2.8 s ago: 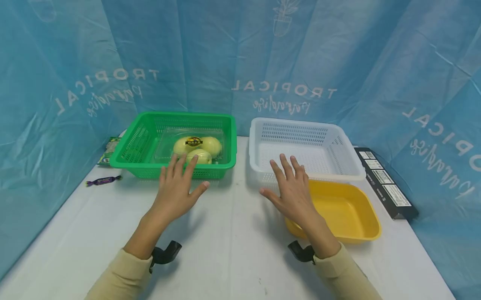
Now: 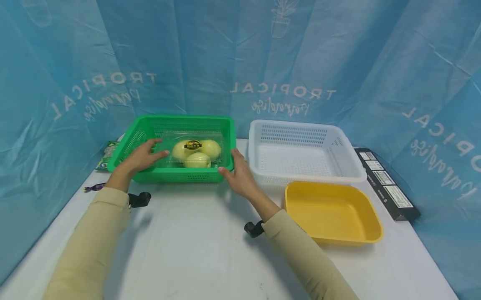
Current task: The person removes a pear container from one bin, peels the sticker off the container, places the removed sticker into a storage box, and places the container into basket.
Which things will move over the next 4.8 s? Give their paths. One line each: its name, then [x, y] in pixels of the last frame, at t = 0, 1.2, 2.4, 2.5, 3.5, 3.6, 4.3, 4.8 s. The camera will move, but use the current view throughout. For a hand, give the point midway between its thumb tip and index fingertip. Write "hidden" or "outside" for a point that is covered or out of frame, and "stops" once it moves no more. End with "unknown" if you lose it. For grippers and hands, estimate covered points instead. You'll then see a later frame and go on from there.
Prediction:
left hand: [162, 144] [164, 145] [163, 141] [163, 141] [164, 132] [165, 131] [166, 131] [160, 133]

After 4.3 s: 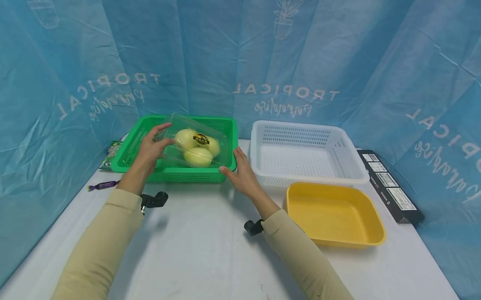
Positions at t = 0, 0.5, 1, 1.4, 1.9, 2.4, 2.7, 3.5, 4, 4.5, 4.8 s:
clear plastic container of pears: [192, 143] [189, 144] [181, 144] [175, 140] [173, 137] [175, 140] [175, 148] [175, 177] [175, 198] [181, 217] [185, 222]
black and gold sticker: [201, 139] [198, 140] [188, 138] [180, 131] [176, 127] [178, 130] [179, 139] [178, 167] [178, 188] [185, 208] [188, 212]
left hand: [169, 131] [163, 133] [150, 132] [139, 130] [130, 127] [127, 131] [125, 140] [121, 173] [121, 193] [133, 207] [137, 212]

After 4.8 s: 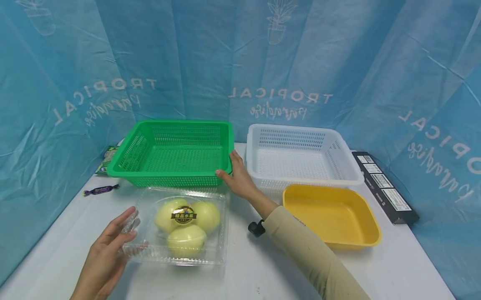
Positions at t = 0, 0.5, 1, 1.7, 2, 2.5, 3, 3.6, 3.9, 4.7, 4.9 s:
clear plastic container of pears: [180, 225] [186, 227] [191, 227] [200, 227] [204, 226] [209, 226] stops
black and gold sticker: [183, 215] [189, 217] [193, 218] [201, 217] [205, 217] [210, 217] stops
left hand: [132, 216] [139, 220] [146, 222] [157, 223] [162, 223] [170, 221] stops

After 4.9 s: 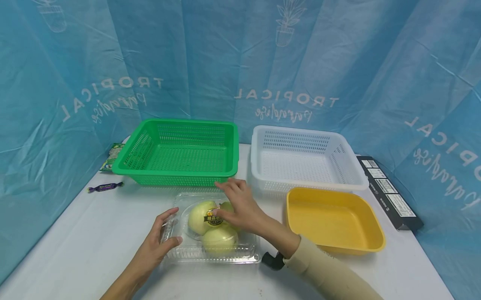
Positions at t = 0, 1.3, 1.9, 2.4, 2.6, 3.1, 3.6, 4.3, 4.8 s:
black and gold sticker: [214, 217] [216, 217] [216, 216] [216, 216] [215, 216] [216, 218] [216, 217] [219, 212] [244, 201]
right hand: [209, 197] [206, 215] [207, 215] [208, 214] [207, 216] [209, 220] [210, 219] [216, 213] [240, 202]

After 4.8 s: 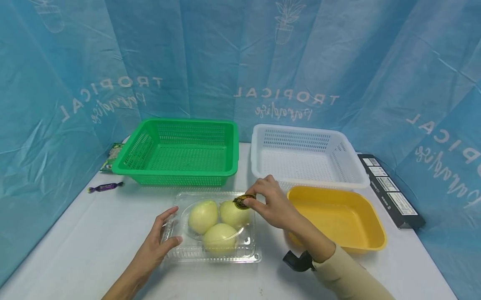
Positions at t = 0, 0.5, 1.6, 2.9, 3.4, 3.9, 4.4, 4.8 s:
black and gold sticker: [243, 201] [274, 195] [317, 206] [322, 220] stops
right hand: [239, 202] [269, 197] [311, 207] [316, 221] [316, 223] [315, 222] [314, 220] [313, 219]

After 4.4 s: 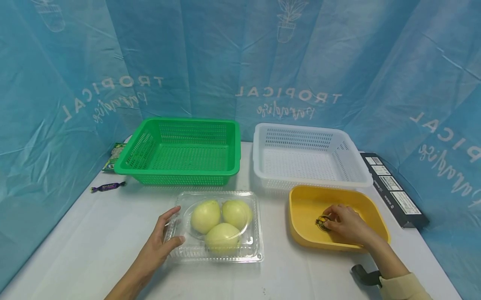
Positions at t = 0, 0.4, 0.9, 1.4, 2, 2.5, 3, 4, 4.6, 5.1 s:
right hand: [317, 219] [316, 218] [318, 210] [326, 201] [341, 187] [347, 171] stops

